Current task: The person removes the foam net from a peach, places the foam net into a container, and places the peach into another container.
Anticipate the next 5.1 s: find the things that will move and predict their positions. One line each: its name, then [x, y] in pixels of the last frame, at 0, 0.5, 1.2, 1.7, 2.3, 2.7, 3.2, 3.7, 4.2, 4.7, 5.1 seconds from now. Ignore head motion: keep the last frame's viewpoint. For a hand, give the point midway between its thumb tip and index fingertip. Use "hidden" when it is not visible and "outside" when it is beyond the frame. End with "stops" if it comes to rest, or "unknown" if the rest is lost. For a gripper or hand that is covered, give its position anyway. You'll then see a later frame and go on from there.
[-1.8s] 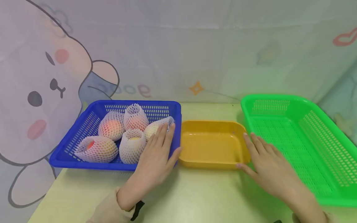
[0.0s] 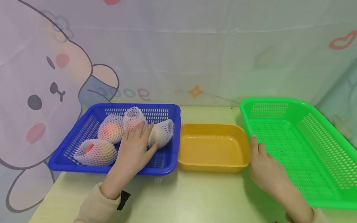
red and yellow peach: [131, 152] [131, 152] [133, 154] [134, 154] [134, 154] [134, 154] [135, 151] [138, 147] [142, 143] [145, 138] [149, 137]
white foam net: [131, 150] [131, 150] [134, 153] [136, 152] [136, 152] [135, 153] [136, 150] [138, 147] [141, 144] [142, 139] [147, 138]
left hand: [156, 132] [146, 135] [141, 141] [142, 144] [141, 146] [141, 146] [142, 142] [146, 139] [149, 134] [152, 131] [156, 130]

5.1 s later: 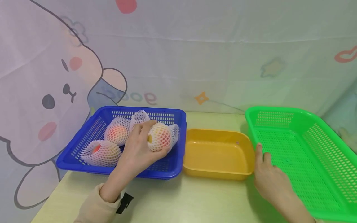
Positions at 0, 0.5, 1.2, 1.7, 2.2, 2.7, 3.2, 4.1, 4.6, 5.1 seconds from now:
red and yellow peach: [158, 139] [168, 143] [179, 151] [185, 156] [191, 161] [199, 166] [200, 166] [199, 164] [202, 168] [207, 172]
white foam net: [159, 139] [169, 142] [180, 151] [186, 156] [192, 162] [200, 166] [201, 167] [201, 168] [205, 172] [207, 176]
left hand: [162, 134] [172, 138] [183, 146] [188, 151] [195, 156] [201, 162] [202, 159] [199, 157] [203, 161] [206, 165]
right hand: [253, 155] [251, 154] [251, 154] [250, 154] [242, 152] [231, 158] [220, 167] [217, 166] [213, 171] [210, 176]

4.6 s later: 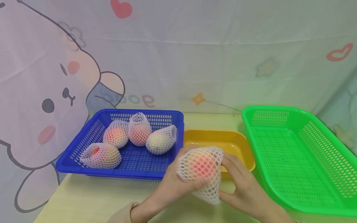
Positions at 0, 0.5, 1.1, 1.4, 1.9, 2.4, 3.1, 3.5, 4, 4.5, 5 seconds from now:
red and yellow peach: [200, 167] [204, 171] [208, 174] [209, 175] [211, 175] [213, 173] [215, 171] [217, 170] [218, 168] [221, 169] [223, 169]
white foam net: [202, 171] [204, 174] [206, 178] [206, 179] [208, 178] [207, 176] [207, 173] [208, 171] [209, 170] stops
left hand: [200, 160] [203, 164] [204, 167] [204, 166] [203, 164] [200, 161] [197, 155] [194, 152] [192, 156] [192, 156] [190, 154]
right hand: [210, 169] [207, 174] [207, 178] [208, 178] [211, 178] [211, 177] [214, 172] [216, 171] [217, 170] [217, 168] [221, 168]

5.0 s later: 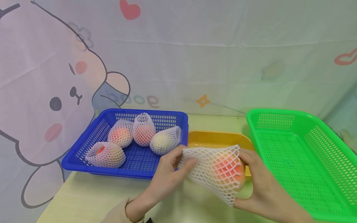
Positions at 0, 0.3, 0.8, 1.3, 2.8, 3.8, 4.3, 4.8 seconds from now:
red and yellow peach: [228, 172] [232, 172] [236, 171] [241, 169] [254, 165] [267, 160] [272, 159] [281, 158]
white foam net: [214, 170] [213, 169] [212, 168] [213, 166] [211, 164] [212, 149] stops
left hand: [194, 155] [193, 154] [192, 153] [193, 154] [193, 156] [196, 150] [203, 152] [208, 151]
right hand: [226, 170] [228, 169] [232, 166] [237, 164] [244, 161] [257, 158] [263, 156] [271, 154]

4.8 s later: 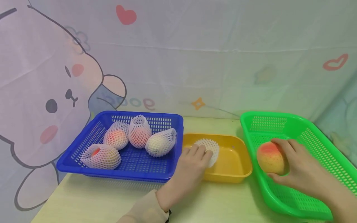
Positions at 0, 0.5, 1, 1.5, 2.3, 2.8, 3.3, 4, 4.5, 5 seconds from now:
red and yellow peach: [272, 159] [281, 164] [279, 169] [278, 173] [278, 180] [277, 181] [276, 181] [276, 179] [286, 193] [286, 193]
white foam net: [206, 151] [203, 151] [198, 150] [196, 151] [195, 153] [195, 156] stops
left hand: [202, 152] [203, 150] [201, 147] [198, 147] [198, 150] [206, 160] [207, 165] [209, 160] [211, 159] [211, 157]
right hand: [263, 155] [267, 161] [265, 165] [265, 169] [267, 174] [267, 174] [265, 174] [263, 170] [262, 165] [262, 164]

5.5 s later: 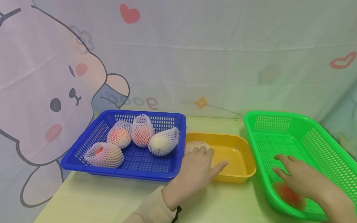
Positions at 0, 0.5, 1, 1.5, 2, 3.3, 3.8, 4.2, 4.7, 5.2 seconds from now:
left hand: [215, 156] [213, 153] [209, 150] [207, 149] [200, 148] [168, 149] [166, 148] [166, 147] [167, 141] [168, 137]
right hand: [265, 161] [264, 158] [259, 158] [252, 159] [250, 158] [247, 155] stops

